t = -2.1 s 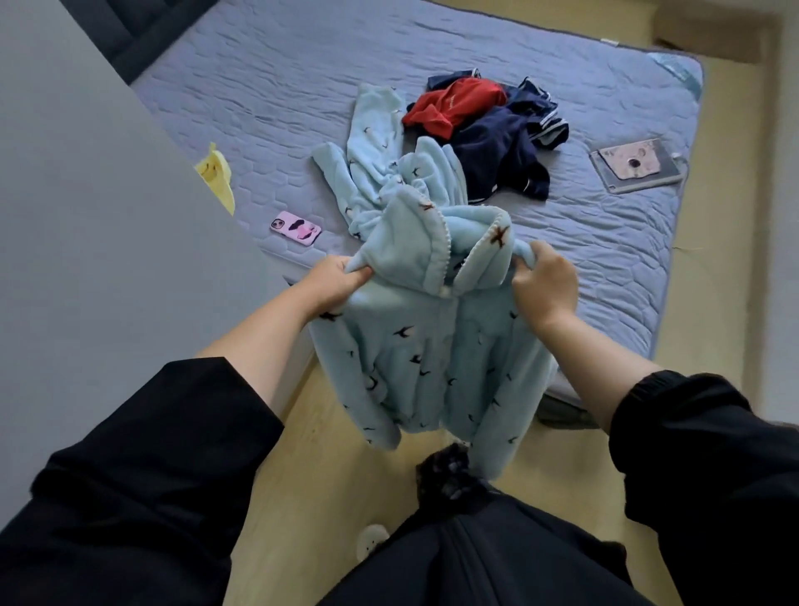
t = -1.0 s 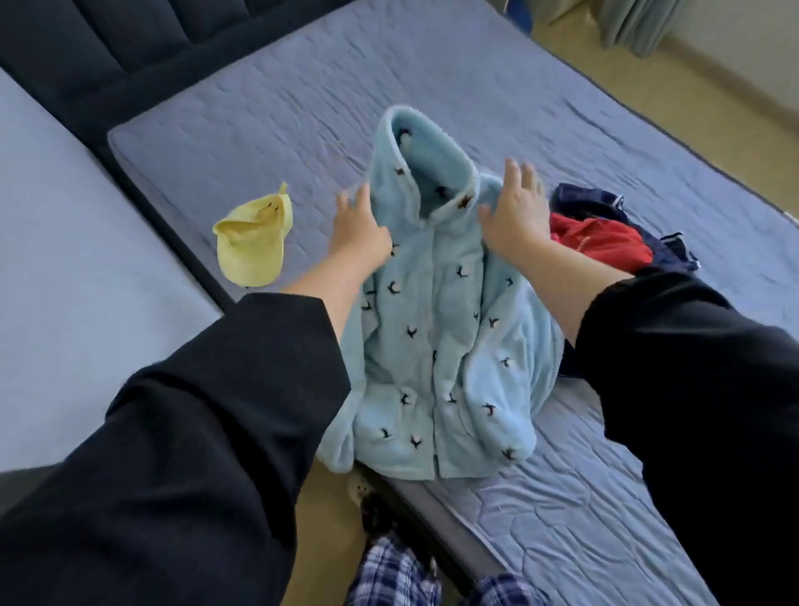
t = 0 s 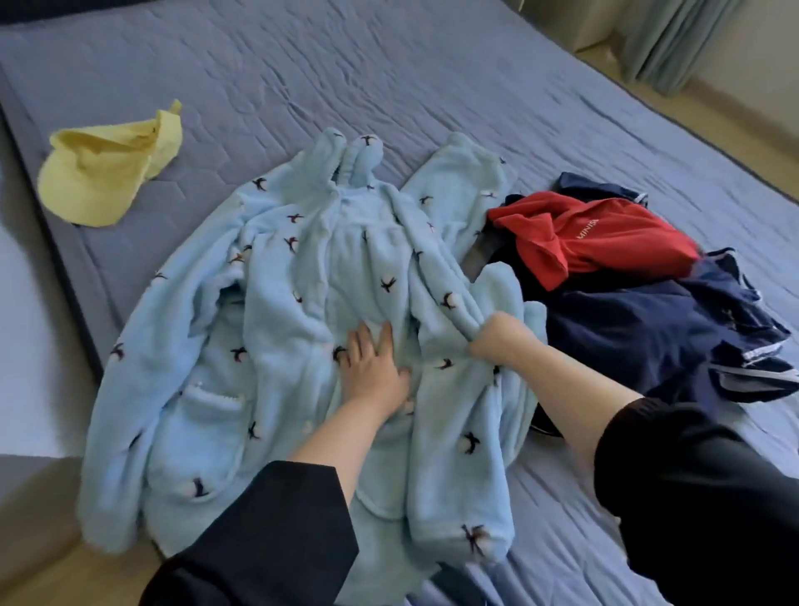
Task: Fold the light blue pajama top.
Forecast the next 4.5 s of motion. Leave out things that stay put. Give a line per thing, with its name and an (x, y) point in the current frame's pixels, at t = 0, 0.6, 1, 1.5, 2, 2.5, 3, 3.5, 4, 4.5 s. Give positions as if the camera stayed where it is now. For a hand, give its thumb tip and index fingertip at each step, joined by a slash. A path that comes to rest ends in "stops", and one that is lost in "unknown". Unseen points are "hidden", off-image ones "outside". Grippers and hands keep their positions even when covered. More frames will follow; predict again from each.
light blue hooded pajama top: (318, 356) (329, 388) (325, 410) (323, 403) (318, 408) (311, 413) (306, 416) (312, 404) (306, 412) (309, 414)
left hand: (405, 362)/(381, 318) (421, 463)/(385, 409) (370, 485)/(383, 476) (330, 529)/(311, 514) (220, 559)/(193, 537) (181, 566)/(187, 504) (161, 521)/(163, 501) (123, 571)/(116, 527) (237, 499)/(244, 472) (302, 493)/(298, 501)
right hand: (481, 341)/(487, 344) (457, 407)/(453, 422) (442, 444)/(422, 453) (423, 496)/(435, 478) (431, 526)/(416, 458) (264, 525)/(265, 533) (257, 489)/(276, 504) (298, 526)/(282, 484) (347, 523)/(339, 489) (434, 504)/(454, 512)

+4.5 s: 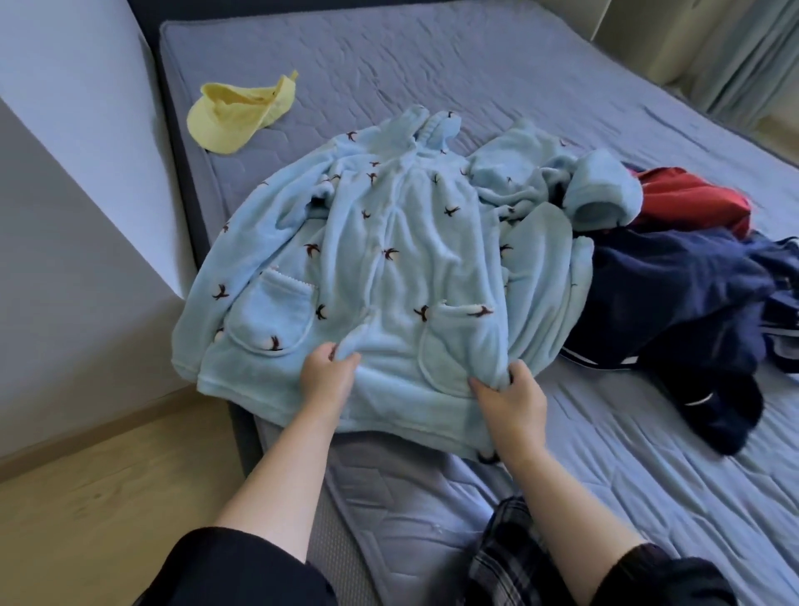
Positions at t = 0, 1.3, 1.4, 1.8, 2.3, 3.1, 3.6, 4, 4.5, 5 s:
light blue hooded pajama top: (375, 281) (376, 280) (374, 279) (384, 286) (384, 290) (389, 271) (369, 285) (375, 277) (374, 279) (367, 278)
left hand: (356, 357)/(352, 360) (435, 332)/(430, 289) (457, 308)/(451, 268) (478, 323)/(476, 289) (476, 325)/(471, 293) (427, 285)/(437, 281) (365, 347)/(358, 346) (275, 308)/(300, 298) (268, 335)/(267, 342) (259, 350)/(260, 312)
right hand: (472, 377)/(489, 383) (512, 362)/(517, 314) (517, 325)/(529, 286) (555, 215)/(570, 184) (551, 216)/(553, 225) (509, 190)/(489, 172) (413, 311)/(404, 309) (404, 277)/(403, 279) (404, 316)/(403, 311) (293, 382)/(316, 342)

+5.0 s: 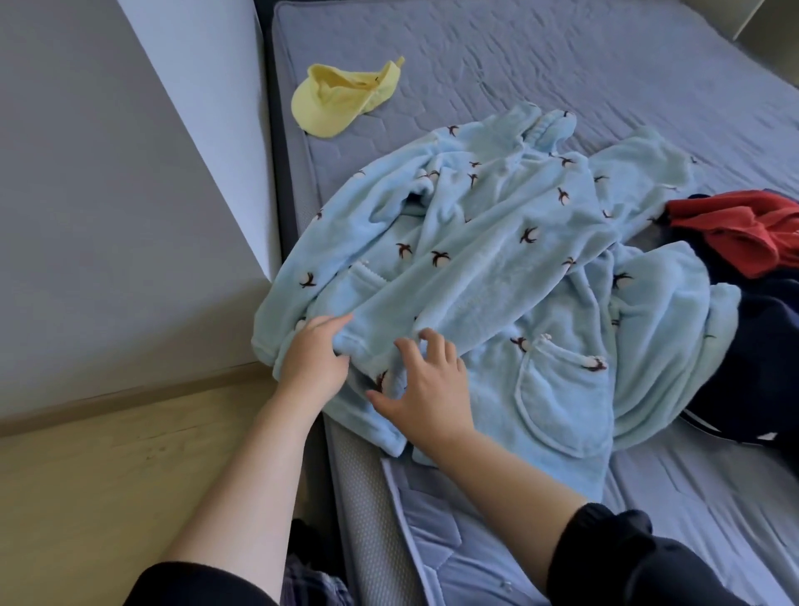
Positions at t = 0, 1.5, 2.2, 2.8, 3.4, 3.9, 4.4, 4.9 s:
left hand: (340, 348)/(345, 307) (333, 310)/(323, 328) (357, 321)/(348, 313) (365, 327)/(311, 277) (438, 359)/(430, 310) (424, 358)/(421, 310) (435, 360)/(432, 314) (387, 345)/(371, 310)
right hand: (373, 390)/(400, 350) (447, 312)/(445, 305) (459, 347)/(446, 345) (489, 330)/(466, 290) (572, 260)/(586, 247) (612, 253)/(621, 241) (582, 271)/(564, 241) (491, 322)/(503, 288)

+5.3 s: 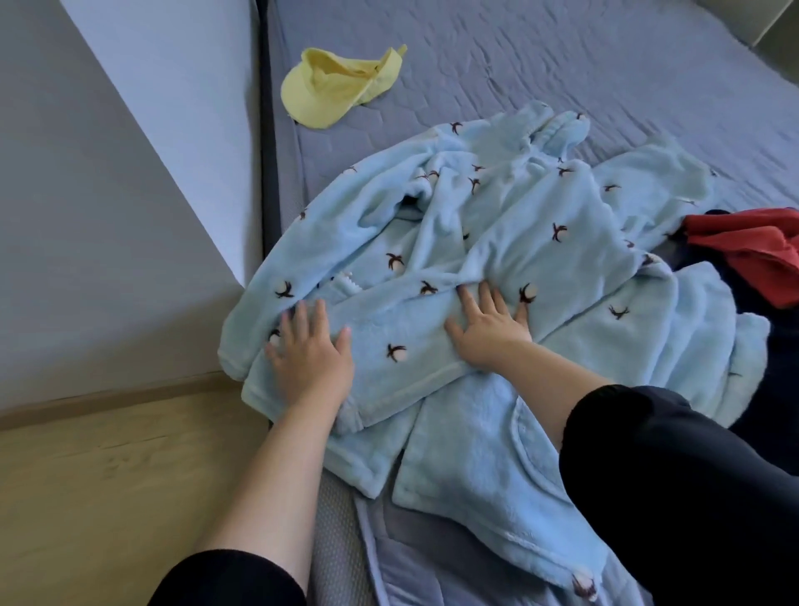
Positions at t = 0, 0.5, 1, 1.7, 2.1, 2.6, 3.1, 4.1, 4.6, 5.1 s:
light blue hooded pajama top: (459, 312) (465, 315) (479, 324) (481, 329) (477, 326) (479, 328) (463, 324) (472, 269) (472, 270) (483, 272)
left hand: (339, 324)/(311, 296) (250, 317)/(258, 310) (440, 313)/(459, 305) (436, 321)/(456, 315) (480, 395)/(488, 389) (491, 427)/(502, 429) (388, 265)/(398, 255) (392, 189)/(366, 207) (444, 217)/(435, 188) (494, 204)/(478, 176)
right hand: (449, 317)/(465, 280) (445, 323)/(460, 283) (533, 280)/(505, 294) (534, 337)/(506, 329) (539, 380)/(528, 381) (557, 438)/(555, 440) (495, 266)/(505, 234) (480, 211)/(480, 218) (488, 208)/(490, 211) (581, 205)/(597, 207)

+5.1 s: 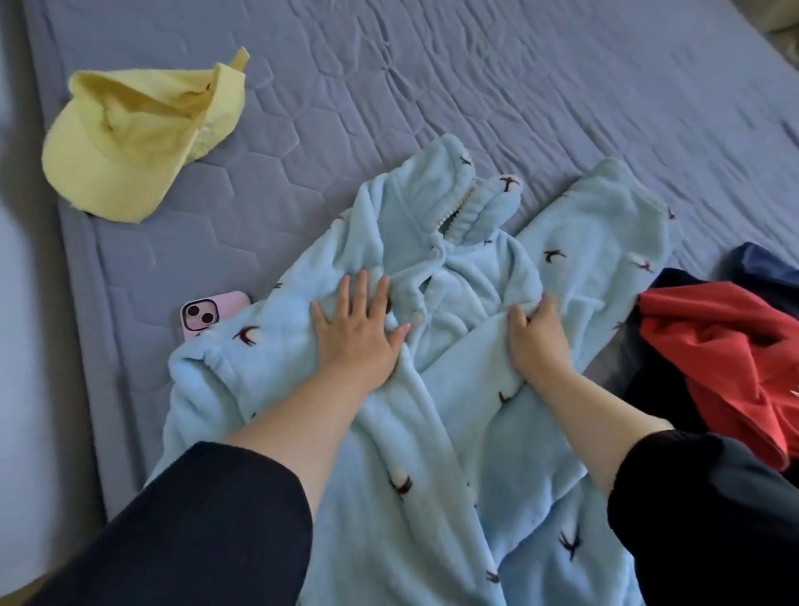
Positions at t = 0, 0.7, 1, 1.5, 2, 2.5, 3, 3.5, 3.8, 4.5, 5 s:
light blue hooded pajama top: (399, 419) (411, 412) (409, 410) (405, 405) (403, 426) (416, 582) outside (385, 586) (388, 571) (374, 536) (371, 514)
left hand: (404, 317)/(380, 271) (399, 321)/(377, 281) (399, 322)/(378, 281) (399, 324)/(381, 283) (370, 302)/(376, 281) (353, 446)/(373, 416) (325, 523)/(325, 496) (290, 461)/(295, 450) (314, 437)/(297, 432) (326, 434)/(306, 385) (361, 356)/(358, 309)
right hand: (516, 305)/(536, 293) (521, 316)/(516, 331) (509, 298)/(505, 282) (454, 216)/(467, 230) (449, 270)/(457, 241) (528, 446)/(513, 431) (457, 530)/(448, 538) (454, 510)/(442, 500) (444, 501)/(438, 498) (472, 463)/(467, 410) (410, 382)/(423, 328)

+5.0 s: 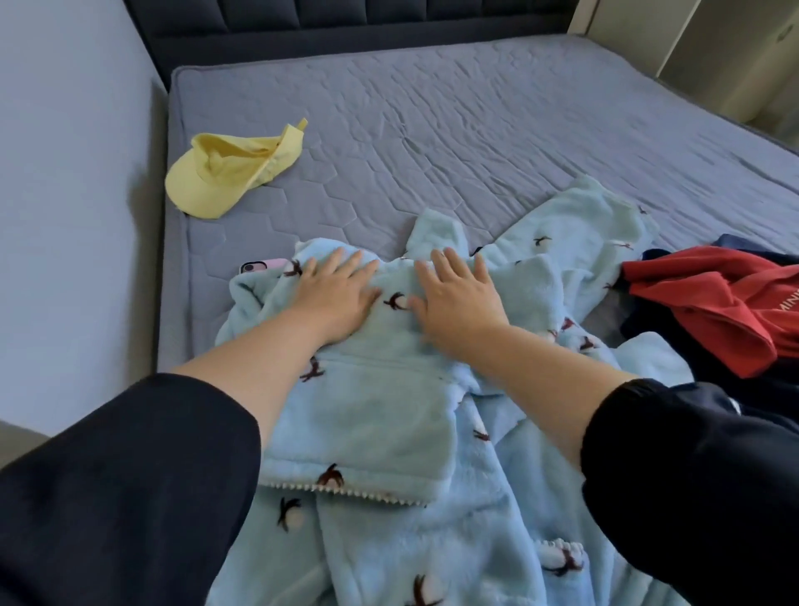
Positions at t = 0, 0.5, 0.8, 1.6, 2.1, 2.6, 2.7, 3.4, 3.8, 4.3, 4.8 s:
light blue hooded pajama top: (381, 437) (395, 414) (384, 395) (387, 435) (357, 462) (377, 441) (371, 442) (383, 447) (382, 450) (419, 440) (510, 442)
left hand: (374, 286)/(374, 257) (345, 303)/(363, 246) (301, 233)/(309, 224) (142, 430)/(166, 412) (253, 451)/(246, 397) (321, 440)/(296, 382) (320, 444)/(296, 388) (199, 448)/(188, 460) (193, 446)/(186, 443) (231, 470)/(227, 430) (572, 534)/(584, 469)
right hand: (412, 292)/(424, 260) (456, 302)/(477, 262) (489, 264)/(491, 250) (495, 518)/(461, 477) (365, 449)/(368, 402) (414, 431)/(444, 360) (401, 412)/(435, 344) (360, 424)/(373, 360) (355, 378)/(378, 321) (347, 372)/(346, 362) (714, 371)/(647, 371)

